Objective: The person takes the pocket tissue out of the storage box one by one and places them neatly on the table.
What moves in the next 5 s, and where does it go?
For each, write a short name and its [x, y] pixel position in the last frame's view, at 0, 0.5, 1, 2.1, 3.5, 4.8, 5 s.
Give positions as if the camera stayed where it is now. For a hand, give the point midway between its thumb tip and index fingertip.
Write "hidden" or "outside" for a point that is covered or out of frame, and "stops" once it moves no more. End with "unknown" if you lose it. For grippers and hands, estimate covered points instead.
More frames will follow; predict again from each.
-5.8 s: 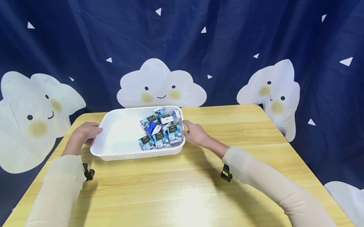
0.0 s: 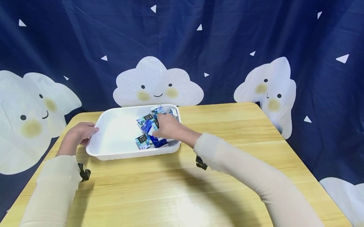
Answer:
light blue floral tissue pack: [156, 127] [171, 114] [187, 113] [194, 127] [195, 124] [195, 121] [194, 121]
right hand: [155, 126] [170, 115] [185, 113] [193, 125] stops

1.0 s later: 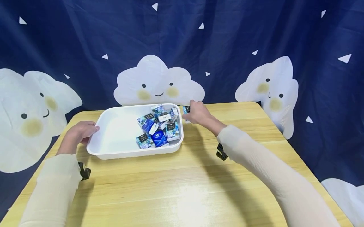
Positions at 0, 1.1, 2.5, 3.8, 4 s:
light blue floral tissue pack: [188, 113] [195, 126] [197, 123] [196, 121] [195, 120]
right hand: [186, 112] [194, 124] stops

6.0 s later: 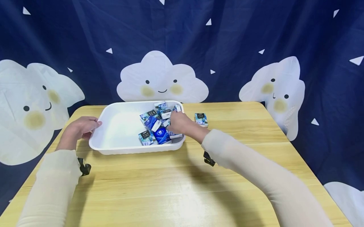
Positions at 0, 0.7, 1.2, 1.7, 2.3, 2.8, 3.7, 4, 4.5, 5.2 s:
light blue floral tissue pack: [175, 131] [175, 132] [174, 131] [174, 131] [174, 131] [173, 130] [176, 112] [183, 110] [201, 107] [210, 112]
right hand: [169, 124] [169, 133] [169, 129] [168, 130] [167, 130] [167, 131] [175, 118] [183, 114] [200, 107] [210, 109]

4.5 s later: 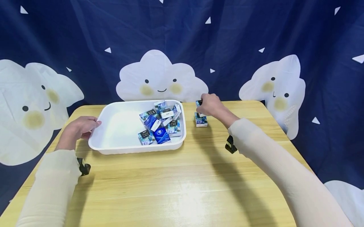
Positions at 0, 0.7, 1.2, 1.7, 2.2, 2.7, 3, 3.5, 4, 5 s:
light blue floral tissue pack: [201, 107] [209, 111] [209, 114] [210, 116] stops
right hand: [200, 107] [210, 109] [209, 113] [208, 115] [207, 115] [207, 116] [208, 116] [208, 117] [208, 116] [190, 109]

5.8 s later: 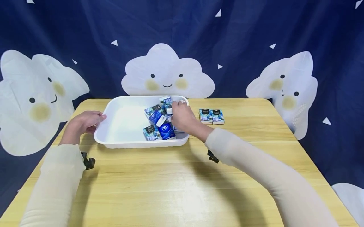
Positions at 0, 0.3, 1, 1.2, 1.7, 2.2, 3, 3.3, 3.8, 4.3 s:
dark blue tissue pack: [158, 119] [158, 119] [155, 119] [155, 119] [155, 118] [155, 118] [157, 117] [163, 112] [181, 97] [208, 96]
right hand: [172, 112] [162, 114] [152, 121] [153, 120] [154, 117] [155, 118] [158, 117] [164, 108] [184, 98] [211, 96]

